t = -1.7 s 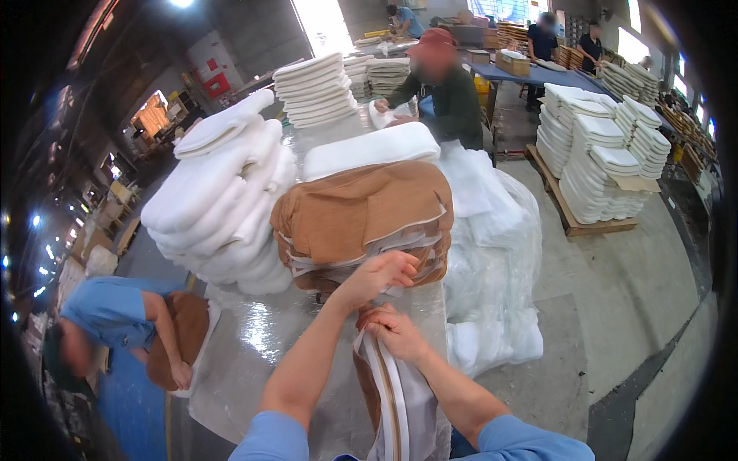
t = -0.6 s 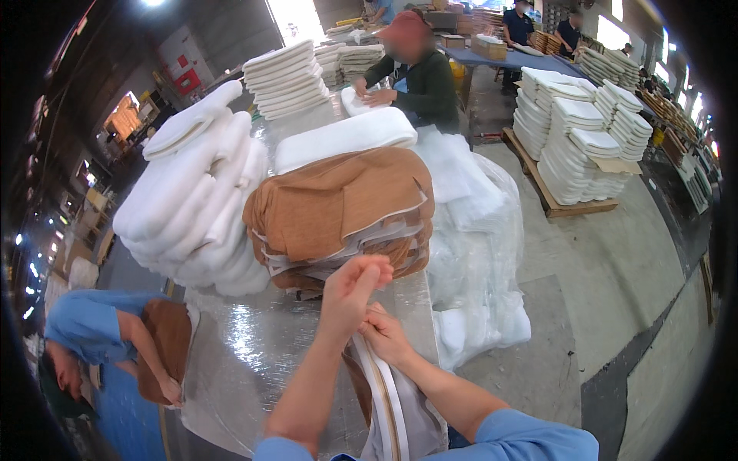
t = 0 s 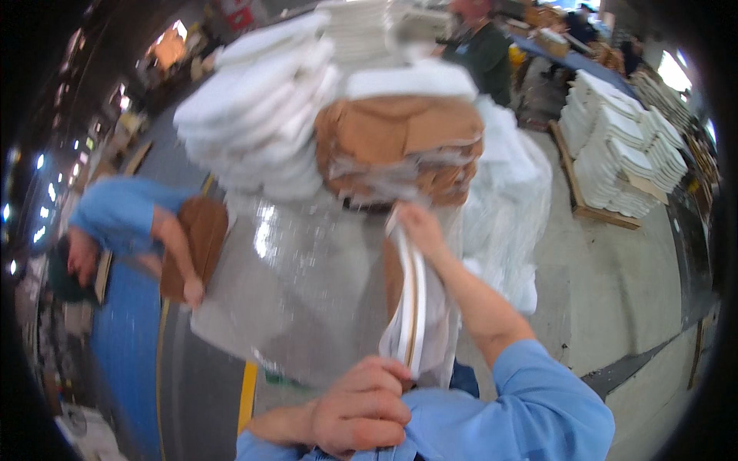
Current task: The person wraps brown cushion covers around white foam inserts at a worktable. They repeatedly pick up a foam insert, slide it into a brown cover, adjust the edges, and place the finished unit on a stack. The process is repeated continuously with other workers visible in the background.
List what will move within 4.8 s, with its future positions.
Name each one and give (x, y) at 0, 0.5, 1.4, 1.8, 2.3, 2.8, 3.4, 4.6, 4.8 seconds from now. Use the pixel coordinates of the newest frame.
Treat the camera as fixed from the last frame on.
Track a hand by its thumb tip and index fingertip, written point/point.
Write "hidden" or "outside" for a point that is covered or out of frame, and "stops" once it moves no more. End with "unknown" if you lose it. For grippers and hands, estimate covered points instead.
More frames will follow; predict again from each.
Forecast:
brown-covered foam cushion: (409, 300) (426, 307) (427, 308) (426, 289) (416, 302) (433, 306) (403, 313) (416, 331) (390, 312)
left hand: (393, 444)/(391, 438) outside outside (326, 447)/(338, 445) (350, 440)/(340, 442) outside (373, 390)/(358, 362) (362, 362)/(345, 354) (358, 365)/(326, 359)
right hand: (400, 213)/(399, 214) (429, 203)/(424, 204) (437, 210)/(431, 210) (427, 211)/(424, 211) (424, 213)/(423, 213) (452, 211)/(446, 210) (420, 215)/(420, 216) (472, 260)/(470, 264) (425, 237)/(427, 228)

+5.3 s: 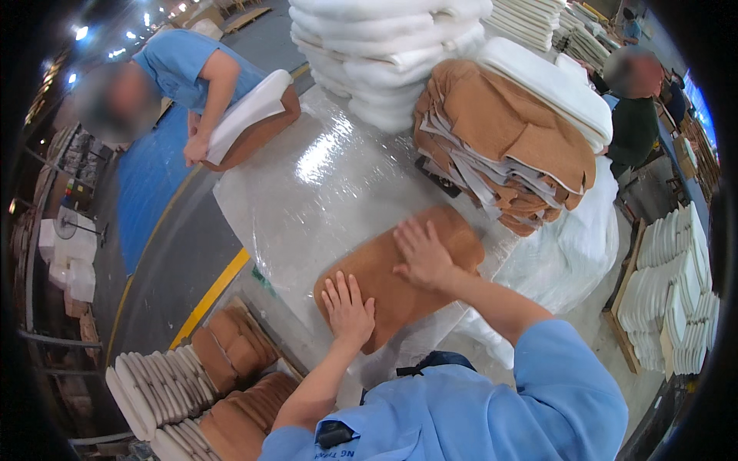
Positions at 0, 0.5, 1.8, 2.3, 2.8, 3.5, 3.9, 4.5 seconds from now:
brown-covered foam cushion: (398, 277) (399, 281) (398, 291) (395, 291) (396, 288) (402, 321) (412, 349) (409, 351)
left hand: (371, 298)/(351, 274) (376, 277)/(362, 252) (389, 311)/(374, 281) (399, 326)/(392, 296) (300, 306)/(314, 305) (305, 353)/(325, 350) (347, 359)/(346, 351) (382, 328)/(371, 325)
right hand: (395, 266)/(399, 231) (396, 303)/(383, 277) (424, 245)/(425, 214) (402, 285)/(398, 252) (464, 212)/(459, 220) (492, 279)/(473, 283) (455, 299)/(467, 300) (453, 280)/(447, 286)

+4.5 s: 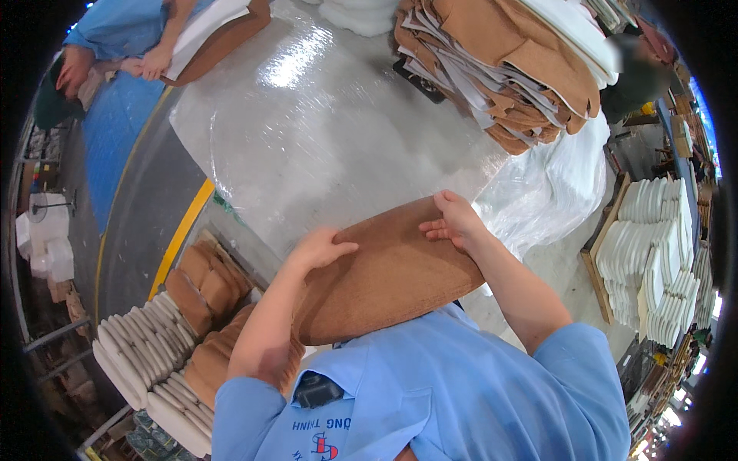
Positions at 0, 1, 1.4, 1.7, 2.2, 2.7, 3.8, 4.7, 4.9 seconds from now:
brown-covered foam cushion: (387, 273) (391, 267) (391, 264) (387, 258) (345, 144) (328, 274) (362, 283) stops
left hand: (356, 247)/(344, 245) (311, 262)/(307, 255) (292, 290)/(305, 286) (299, 277)/(309, 274) (322, 266)/(292, 239) (196, 250)/(212, 236) (333, 243)/(327, 245) (328, 249)/(324, 236) (336, 309)/(337, 282)
right hand: (435, 193)/(428, 200) (443, 191)/(437, 189) (495, 209)/(459, 227) (504, 199)/(467, 215) (386, 190)/(399, 140) (384, 309)/(337, 273) (380, 228)/(384, 225) (368, 233)/(370, 218) (358, 310)/(361, 282)

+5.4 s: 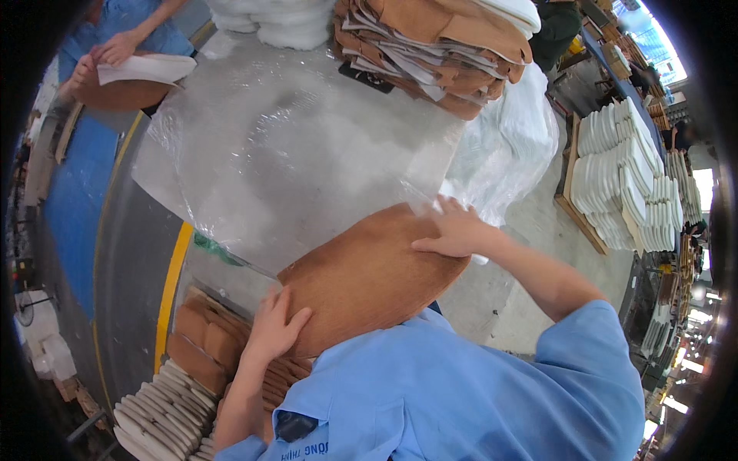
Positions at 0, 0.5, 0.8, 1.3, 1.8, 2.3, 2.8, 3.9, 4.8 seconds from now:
brown-covered foam cushion: (371, 277) (374, 295) (366, 277) (358, 225) (355, 224) (357, 224) (350, 223) (350, 211) (365, 244)
left hand: (306, 308)/(282, 285) (300, 307)/(276, 305) (278, 277)/(268, 284) (285, 249)/(266, 250) (340, 257)/(326, 226) (279, 250)/(256, 232) (256, 248)/(266, 247) (228, 252)/(233, 222) (254, 289)/(245, 269)
right hand: (413, 249)/(426, 211) (412, 240)/(433, 239) (417, 215)/(436, 216) (340, 256)/(338, 215) (379, 214)/(381, 174) (415, 170)/(412, 151) (450, 146)/(422, 156) (488, 167)/(454, 173) (471, 207)/(447, 205)

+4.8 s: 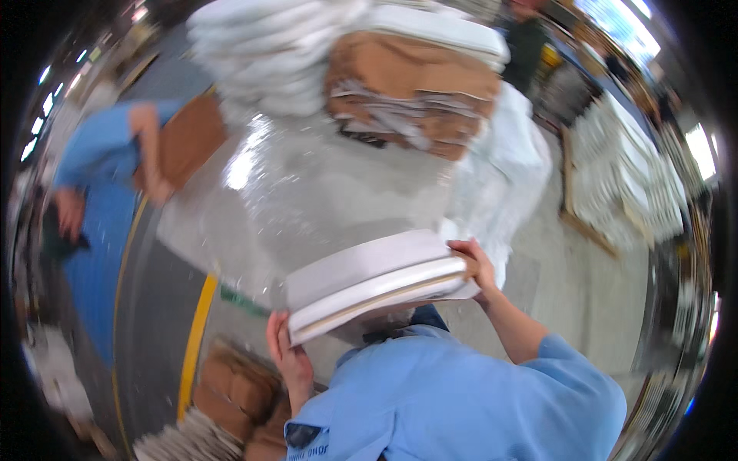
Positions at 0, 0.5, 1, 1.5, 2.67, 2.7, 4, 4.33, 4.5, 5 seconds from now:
brown-covered foam cushion: (378, 286) (372, 276) (383, 278) (388, 262) (387, 241) (389, 238) (347, 254) (324, 257) (309, 354) (250, 424)
left hand: (281, 330)/(273, 313) (252, 317)/(260, 300) (263, 329)/(268, 308) (321, 344)/(304, 317) (392, 161)/(394, 154) (393, 161)/(395, 155) (383, 315)/(344, 296) (319, 293)/(295, 287) (297, 361)/(294, 351) (277, 449)/(274, 440)
right hand: (470, 242)/(449, 244) (474, 252)/(450, 235) (465, 246)/(452, 237) (457, 192)/(438, 176) (400, 170)/(400, 170) (402, 170)/(402, 170) (361, 108)/(347, 117) (342, 127)/(332, 135) (348, 253)/(347, 240) (270, 391)/(271, 383)

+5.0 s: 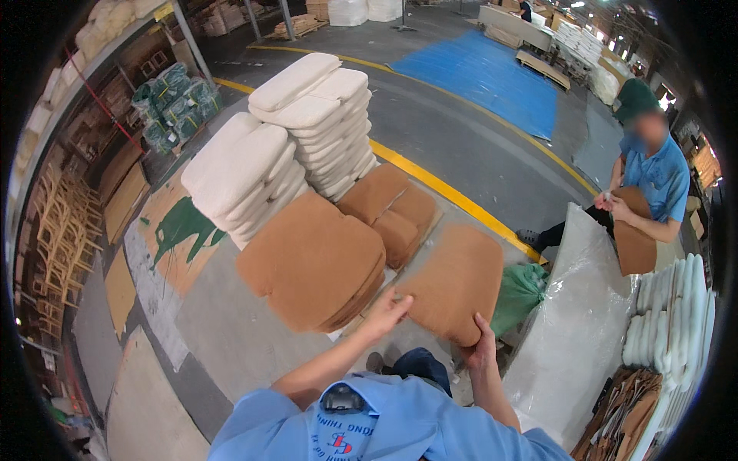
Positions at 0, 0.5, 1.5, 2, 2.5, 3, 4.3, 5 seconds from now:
brown-covered foam cushion: (453, 282) (431, 188) (411, 219) (405, 222) stops
left hand: (411, 298)/(408, 289) (312, 243)/(294, 233) (317, 250)/(296, 241) (317, 250)/(298, 236) (259, 253)/(265, 250) (360, 433)/(369, 432) unknown
right hand: (479, 314)/(472, 309) (439, 217)/(439, 218) (400, 245)/(412, 251) (403, 282)/(420, 279) (404, 385)/(423, 387) (432, 416)/(446, 409) outside unknown

